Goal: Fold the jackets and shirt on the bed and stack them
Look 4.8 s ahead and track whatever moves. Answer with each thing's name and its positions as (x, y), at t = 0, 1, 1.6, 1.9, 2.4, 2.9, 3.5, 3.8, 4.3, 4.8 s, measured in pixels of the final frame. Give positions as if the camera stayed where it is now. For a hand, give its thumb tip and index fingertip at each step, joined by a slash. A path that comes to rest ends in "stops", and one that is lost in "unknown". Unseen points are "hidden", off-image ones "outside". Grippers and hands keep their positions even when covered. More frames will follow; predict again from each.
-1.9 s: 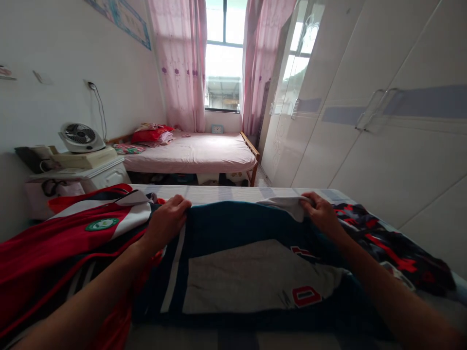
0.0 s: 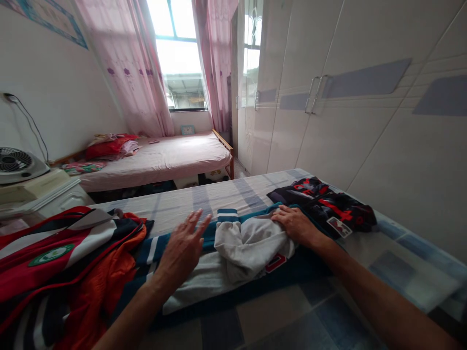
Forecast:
teal jacket with grey sleeves and letter A: (237, 258) (228, 264) (238, 258) (237, 260) (225, 264) (227, 263) (169, 288) (175, 280) (198, 260) (213, 260)
left hand: (197, 239)/(209, 219) (174, 243)/(172, 244) (191, 260)/(193, 241) (182, 268)/(184, 246) (213, 280)/(213, 253) (232, 280)/(226, 250) outside/(200, 330) (143, 339)/(156, 323) (147, 254)/(157, 246) (183, 283)/(180, 261)
right hand: (284, 222)/(269, 220) (279, 212)/(275, 215) (255, 229)/(251, 216) (273, 224)/(270, 212) (332, 247)/(331, 252) unknown

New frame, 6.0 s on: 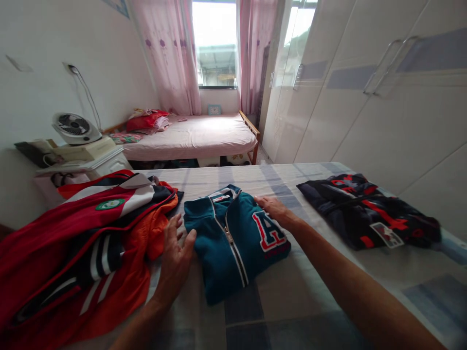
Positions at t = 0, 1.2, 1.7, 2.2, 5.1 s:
teal jacket with grey sleeves and letter A: (233, 241) (379, 177) (365, 198) (312, 190) hidden
red track jacket with navy sleeves: (77, 233) (77, 233) (77, 233) (77, 233) (233, 207)
left hand: (193, 230)/(183, 216) (196, 238)/(198, 227) (198, 237)/(202, 231) (200, 238)/(205, 230) (102, 189)/(100, 185)
right hand: (252, 200)/(252, 207) (398, 181)/(388, 181) (378, 209)/(376, 213) unknown

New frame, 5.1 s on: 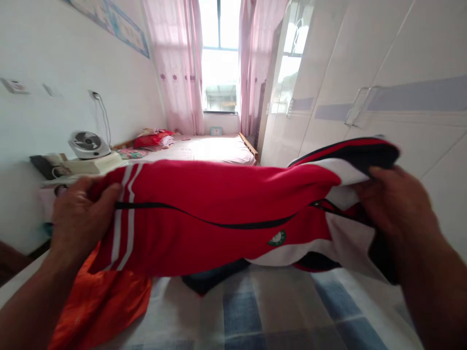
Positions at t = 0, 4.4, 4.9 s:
red track jacket with navy sleeves: (237, 216) (237, 261) (236, 262)
right hand: (358, 174)/(347, 167) (356, 272)/(346, 251) (329, 256)/(320, 234)

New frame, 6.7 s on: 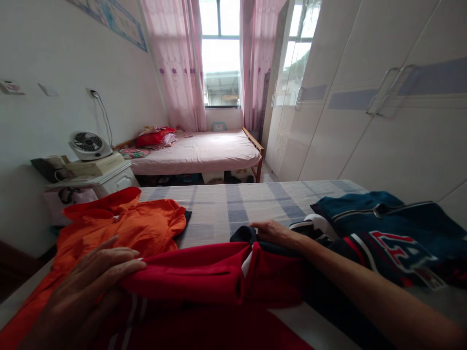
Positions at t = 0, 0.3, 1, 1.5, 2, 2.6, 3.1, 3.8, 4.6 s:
red track jacket with navy sleeves: (230, 287) (223, 281) (221, 284) (226, 285) (235, 285) (236, 285) (239, 288) (245, 286) (247, 279)
left hand: (117, 285)/(144, 266) (108, 265)/(132, 246) (150, 248)/(139, 259) (135, 234)/(133, 224) (174, 268)/(183, 254) (167, 305)/(165, 299) (174, 304)/(175, 292) (213, 303)/(202, 273) (193, 319)/(200, 295)
right hand: (256, 236)/(247, 232) (274, 202)/(267, 200) (265, 239)/(259, 220) (260, 258)/(253, 239) (297, 254)/(289, 235) (324, 240)/(325, 237) (358, 179)/(358, 179) (322, 292)/(308, 268) (323, 309)/(309, 308)

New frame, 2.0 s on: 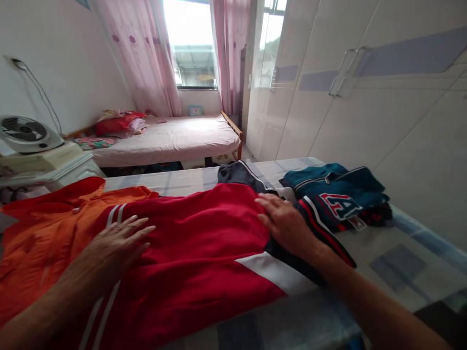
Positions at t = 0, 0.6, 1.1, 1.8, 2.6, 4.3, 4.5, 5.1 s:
red track jacket with navy sleeves: (208, 251) (210, 252) (209, 251) (216, 250) (218, 244) (225, 259) (225, 259) (228, 254)
left hand: (147, 247)/(157, 234) (143, 279)/(142, 275) (149, 275)/(151, 267) (186, 267)/(178, 248) (169, 284)/(176, 266) (113, 261)/(138, 254) (116, 271)/(140, 256) (207, 206)/(206, 204)
right hand: (260, 218)/(255, 204) (286, 206)/(288, 204) (309, 149)/(311, 150) (278, 243)/(269, 227) (278, 255)/(269, 257) (298, 224)/(289, 218) (297, 218)/(290, 215) (298, 228)/(286, 210)

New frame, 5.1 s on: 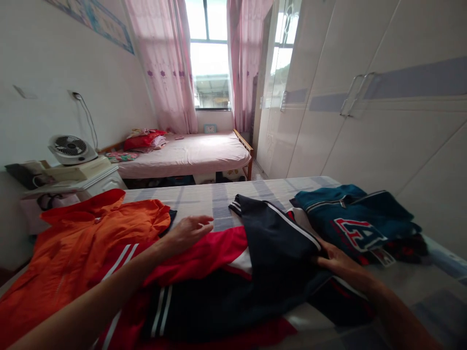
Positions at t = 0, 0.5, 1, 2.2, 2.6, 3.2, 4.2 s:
left hand: (214, 224)/(214, 222) (252, 202)/(249, 202) (199, 291)/(203, 274) (185, 343)/(199, 312) unknown
right hand: (311, 256)/(297, 234) (311, 254)/(297, 238) (309, 254)/(299, 245) (288, 209)/(285, 213) (292, 230)/(290, 233) (287, 211)/(285, 211) (353, 269)/(350, 274)

